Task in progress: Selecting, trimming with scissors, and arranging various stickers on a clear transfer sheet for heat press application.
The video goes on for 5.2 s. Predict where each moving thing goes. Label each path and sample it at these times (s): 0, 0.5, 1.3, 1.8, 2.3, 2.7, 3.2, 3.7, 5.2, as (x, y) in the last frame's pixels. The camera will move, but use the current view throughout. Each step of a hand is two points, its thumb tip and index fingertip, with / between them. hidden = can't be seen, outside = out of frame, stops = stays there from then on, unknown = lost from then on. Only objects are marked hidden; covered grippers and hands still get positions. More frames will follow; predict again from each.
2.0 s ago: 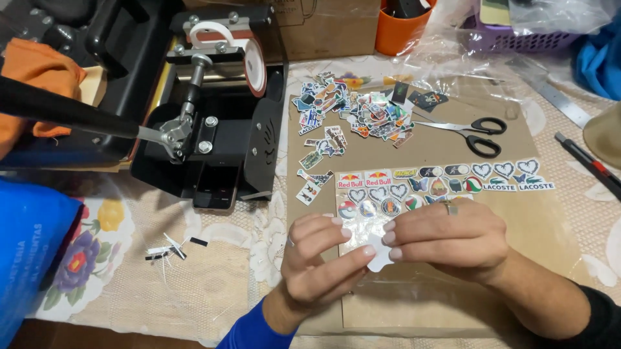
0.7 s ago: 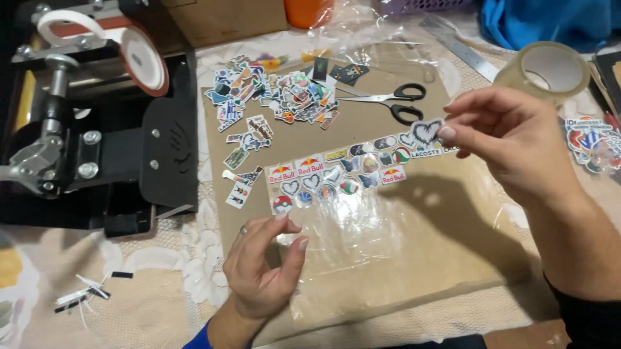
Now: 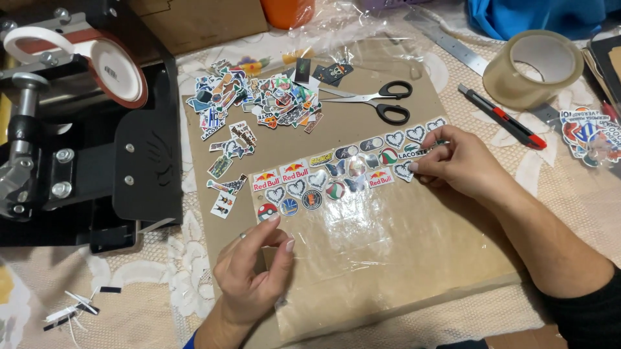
clear tape strip: hidden hidden (158, 226) (205, 225) (340, 221) (335, 198) (331, 205) (323, 198) (395, 128)
left hand: (290, 241)/(273, 219) (310, 247)/(314, 237) (145, 237)/(142, 233) (148, 272)/(146, 268) (319, 242)/(306, 237) (298, 215)/(291, 216) (300, 211)/(291, 209) (289, 205)/(286, 205) (351, 164)/(347, 138)
right hand: (413, 167)/(425, 153) (402, 169)/(422, 161) (407, 159)/(418, 164) (415, 163)/(420, 160) (418, 183)/(381, 162) (379, 207)/(379, 176) (367, 213)/(377, 206) (361, 202)/(368, 187) (442, 127)/(444, 115)

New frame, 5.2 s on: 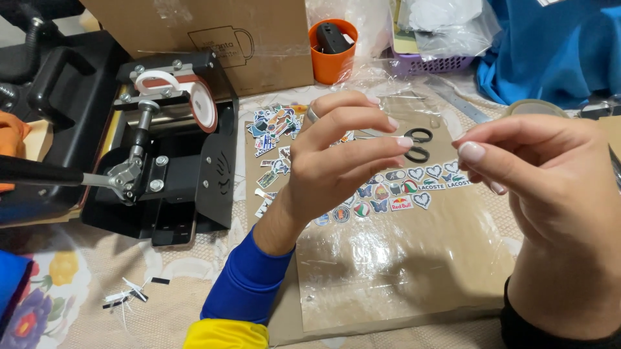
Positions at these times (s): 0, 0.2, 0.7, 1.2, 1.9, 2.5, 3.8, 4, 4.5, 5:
clear tape strip: (432, 143) (428, 147) (420, 136) (418, 138) (417, 143) (416, 145) (417, 136) (420, 136) (408, 129) (405, 135)
left hand: (405, 160)/(406, 140) (391, 158)/(405, 152) (397, 141)/(392, 128) (399, 140)/(394, 115) (394, 149)/(401, 132) (385, 146)/(398, 134) (400, 132)/(400, 115) (403, 135)/(404, 126) (385, 123)/(394, 117) (391, 137)/(391, 120)
right hand: (463, 149)/(464, 141) (460, 151)/(458, 147) (430, 163)/(449, 134) (432, 138)/(444, 133) (433, 146)/(442, 143) (448, 143)/(438, 147) (440, 127)/(440, 136) (446, 115)/(445, 128) (428, 129)/(436, 128) (431, 134)/(434, 133)

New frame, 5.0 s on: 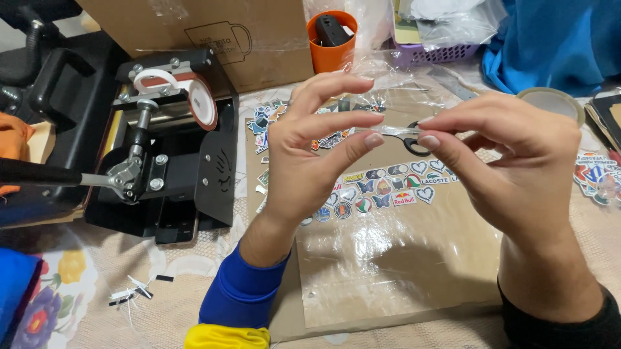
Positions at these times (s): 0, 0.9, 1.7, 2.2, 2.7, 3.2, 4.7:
black-handled scissors: (399, 135) (397, 134) (392, 192) (389, 186) (393, 183) (395, 176) (405, 144)
clear tape strip: (396, 131) (347, 118) (348, 125) (375, 144) (382, 139) (382, 130) (200, 81)
left hand: (381, 134)/(380, 116) (324, 122)/(321, 116) (313, 135)/(317, 131) (343, 148)/(343, 145) (352, 147)/(353, 143) (349, 152)/(354, 130) (235, 126)/(178, 108)
right hand: (423, 129)/(427, 128) (427, 134)/(407, 134) (373, 232)/(388, 200) (357, 228)/(367, 195) (360, 222)/(375, 194) (361, 210)/(378, 190) (403, 171)/(404, 141)

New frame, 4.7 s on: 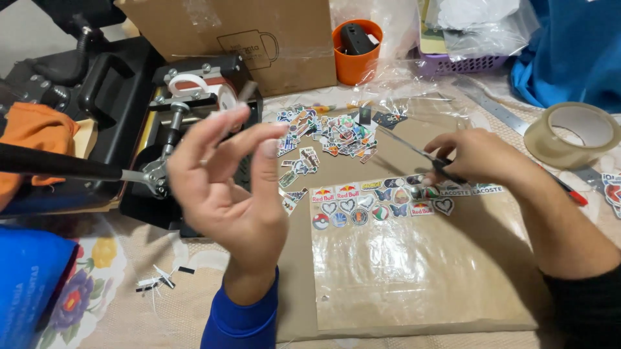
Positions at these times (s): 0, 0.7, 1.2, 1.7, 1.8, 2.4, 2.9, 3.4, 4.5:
black-handled scissors: (428, 157) (417, 143) (422, 144) stops
clear tape strip: (240, 102) (43, 158) (49, 153) (26, 151) (22, 151) outside outside hidden hidden
black cat sticker: hidden hidden hidden hidden hidden hidden hidden (393, 88) (521, 283)
left hand: (268, 143)/(219, 126) (108, 198)/(32, 188) (111, 192)/(35, 185) (93, 190)/(12, 182) (89, 191)/(8, 183) (44, 202)/outside (44, 203)/outside (218, 195)/(147, 170) (501, 292)/(518, 291)
right hand: (424, 185)/(426, 154) (429, 149)/(422, 141) unknown

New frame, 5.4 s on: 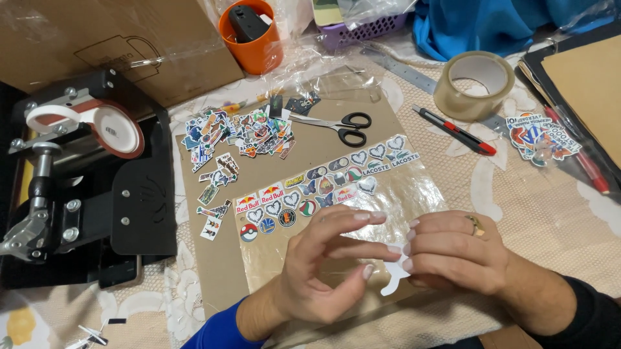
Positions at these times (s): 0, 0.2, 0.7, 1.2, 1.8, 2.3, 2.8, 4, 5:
black cat sticker: (398, 269) (402, 237) (386, 175) (387, 180) (382, 163) (235, 262) (276, 279) (343, 263) (383, 179)
left hand: (369, 262)/(364, 221) (346, 232)/(326, 178) (368, 216)/(353, 161) (371, 219)/(354, 163) (184, 238)/(142, 195) (256, 285)/(216, 222) (255, 285)/(212, 226) (324, 271)/(295, 238) (317, 264)/(296, 234)
right hand: (413, 276)/(409, 257) (418, 232)/(416, 226) (391, 176)/(391, 164) (391, 183)/(393, 168) (407, 156)/(409, 149) (264, 253)/(266, 242) (307, 270)/(309, 261) (361, 263)/(360, 266) (393, 175)/(402, 161)

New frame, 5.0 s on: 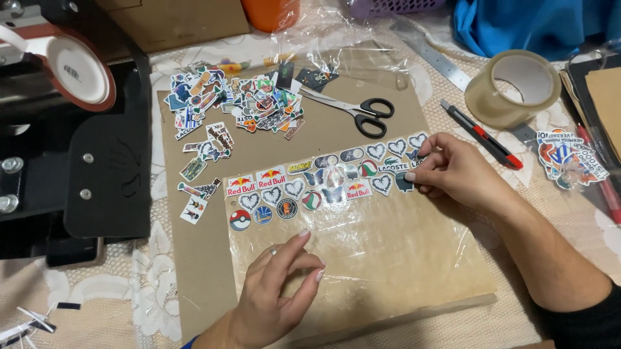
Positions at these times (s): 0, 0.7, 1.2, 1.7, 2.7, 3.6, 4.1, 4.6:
black-handled scissors: (351, 110) (351, 110) (351, 110) (346, 107) (323, 270) (327, 261) (334, 251) (318, 258)
clear tape strip: hidden hidden hidden hidden (304, 253) (311, 241) (300, 260) (293, 259)
left hand: (320, 269)/(304, 236) (321, 269)/(309, 236) (314, 262)/(315, 253) (306, 248)/(310, 237) (287, 251)/(294, 243) (294, 242)/(301, 234) (285, 259)/(279, 242) (292, 252)/(285, 251)
right hand: (408, 175)/(419, 161) (399, 177)/(414, 168) (398, 170)/(404, 160) (379, 120)/(353, 100) (305, 324)/(314, 275) (308, 304)/(331, 279) (313, 276)/(339, 272) (318, 261)/(329, 258)

